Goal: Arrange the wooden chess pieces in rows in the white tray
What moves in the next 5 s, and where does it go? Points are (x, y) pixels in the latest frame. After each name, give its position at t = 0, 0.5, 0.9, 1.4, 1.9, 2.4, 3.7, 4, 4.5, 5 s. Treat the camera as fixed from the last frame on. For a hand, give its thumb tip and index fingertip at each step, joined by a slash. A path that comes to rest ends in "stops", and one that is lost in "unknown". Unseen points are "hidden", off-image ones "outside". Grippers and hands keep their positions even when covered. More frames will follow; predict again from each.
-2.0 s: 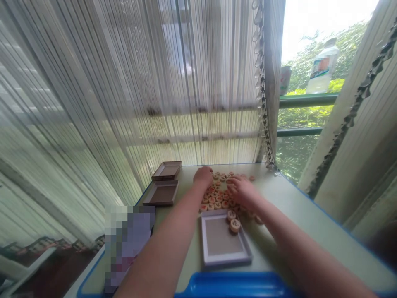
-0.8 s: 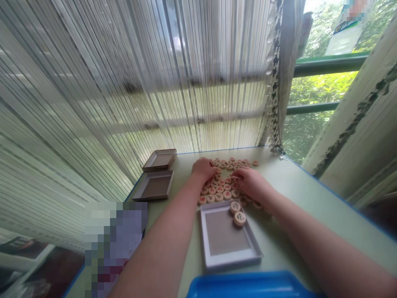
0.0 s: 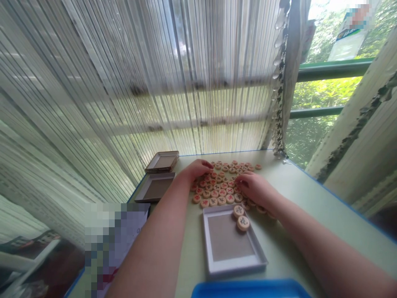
white square tray: (233, 240) (233, 240) (233, 240) (233, 240) (233, 240) (233, 240) (243, 242) stops
right hand: (240, 182)/(235, 182) (240, 180)/(237, 180) (242, 181)/(238, 180) (261, 179)/(259, 177) (247, 178)/(242, 179) (237, 178)/(235, 175) (254, 224)/(246, 225) (258, 223)/(250, 227) (252, 217)/(242, 211) (236, 178)/(232, 175)

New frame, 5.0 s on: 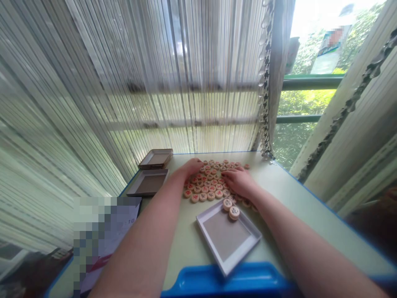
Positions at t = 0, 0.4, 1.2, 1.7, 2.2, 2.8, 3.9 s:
white square tray: (228, 235) (228, 235) (235, 232) (221, 226) (221, 226) (220, 229) (218, 234)
left hand: (203, 166)/(204, 167) (205, 154)/(200, 160) (213, 215)/(205, 209) (201, 211)/(204, 207) (201, 210)/(202, 206) (200, 212)/(202, 207) (199, 214)/(202, 209)
right hand: (225, 177)/(222, 174) (226, 178)/(225, 173) (253, 235)/(251, 225) (241, 241)/(237, 235) (237, 250)/(234, 245) (237, 253)/(234, 247) (235, 262)/(233, 252)

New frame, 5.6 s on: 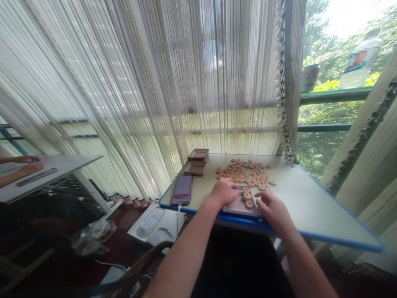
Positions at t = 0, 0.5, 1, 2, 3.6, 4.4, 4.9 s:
left hand: (237, 190)/(238, 191) (241, 194)/(244, 195) (234, 187)/(239, 190) (244, 167)/(236, 161) (238, 163)/(237, 161) (230, 161)/(236, 156) (235, 164)/(241, 163)
right hand: (257, 200)/(253, 198) (256, 198)/(249, 194) (258, 191)/(250, 188) (245, 174)/(245, 168) (245, 168)/(246, 168) (252, 169)/(250, 168) (259, 169)/(255, 168)

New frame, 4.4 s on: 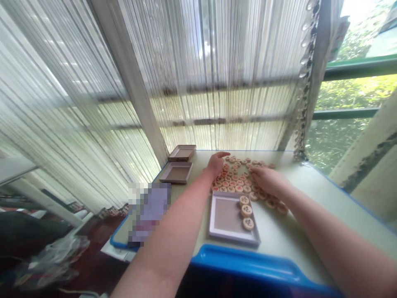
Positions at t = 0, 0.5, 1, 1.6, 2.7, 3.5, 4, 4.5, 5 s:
round wooden chess piece: hidden hidden hidden hidden hidden (225, 163) (249, 166) (255, 170) hidden
left hand: (223, 163)/(230, 155) (231, 167)/(238, 165) (235, 172)/(240, 173) (236, 170)/(238, 170) (228, 168)/(232, 167) (222, 166)/(227, 167) (249, 170)/(250, 167) (243, 165)/(240, 168) (230, 170)/(231, 169)
right hand: (253, 174)/(250, 171) (263, 173)/(256, 171) (263, 171)/(259, 168) (253, 175)/(247, 170) (251, 176)/(245, 174) (251, 175)/(247, 172) (249, 170)/(248, 165) (251, 173)/(251, 172) (255, 173)/(253, 172)

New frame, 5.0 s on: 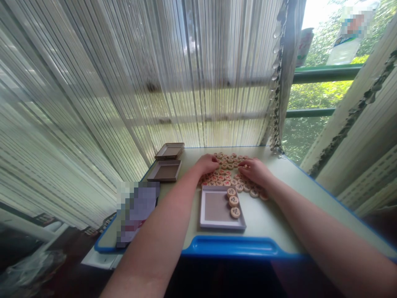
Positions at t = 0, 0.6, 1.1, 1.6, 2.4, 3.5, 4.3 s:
left hand: (217, 166)/(219, 166) (218, 168)/(217, 169) (218, 167)/(216, 169) (218, 170)/(220, 171) (223, 168)/(223, 168) (219, 159)/(221, 157) (207, 150)/(209, 158)
right hand: (240, 167)/(239, 167) (236, 170)/(235, 170) (252, 164)/(254, 162) (255, 165)/(258, 169) (248, 172)/(244, 170) (237, 170)/(231, 161) (238, 169)/(236, 166)

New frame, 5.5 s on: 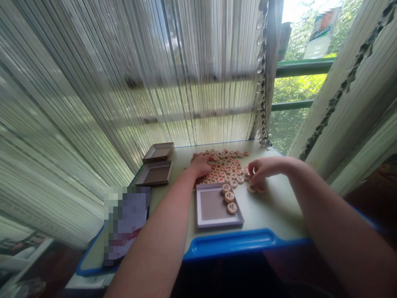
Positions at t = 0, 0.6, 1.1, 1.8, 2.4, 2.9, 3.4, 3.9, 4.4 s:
round wooden chess piece: hidden hidden hidden hidden (231, 174) (231, 174) (239, 182) (238, 179) (235, 203)
left hand: (209, 168)/(214, 161) (209, 166)/(211, 161) (208, 165)/(211, 159) (208, 165)/(209, 154) (209, 166)/(212, 154) (208, 165)/(210, 155) (208, 157)/(209, 152) (211, 170)/(216, 168) (229, 206)/(228, 193)
right hand: (252, 184)/(253, 178) (247, 178)/(248, 174) (246, 185)/(251, 182) (248, 185)/(242, 179) (233, 177)/(227, 177) (239, 178)/(231, 176) (244, 193)/(238, 184) (241, 187)/(239, 184) (237, 209)/(234, 199)

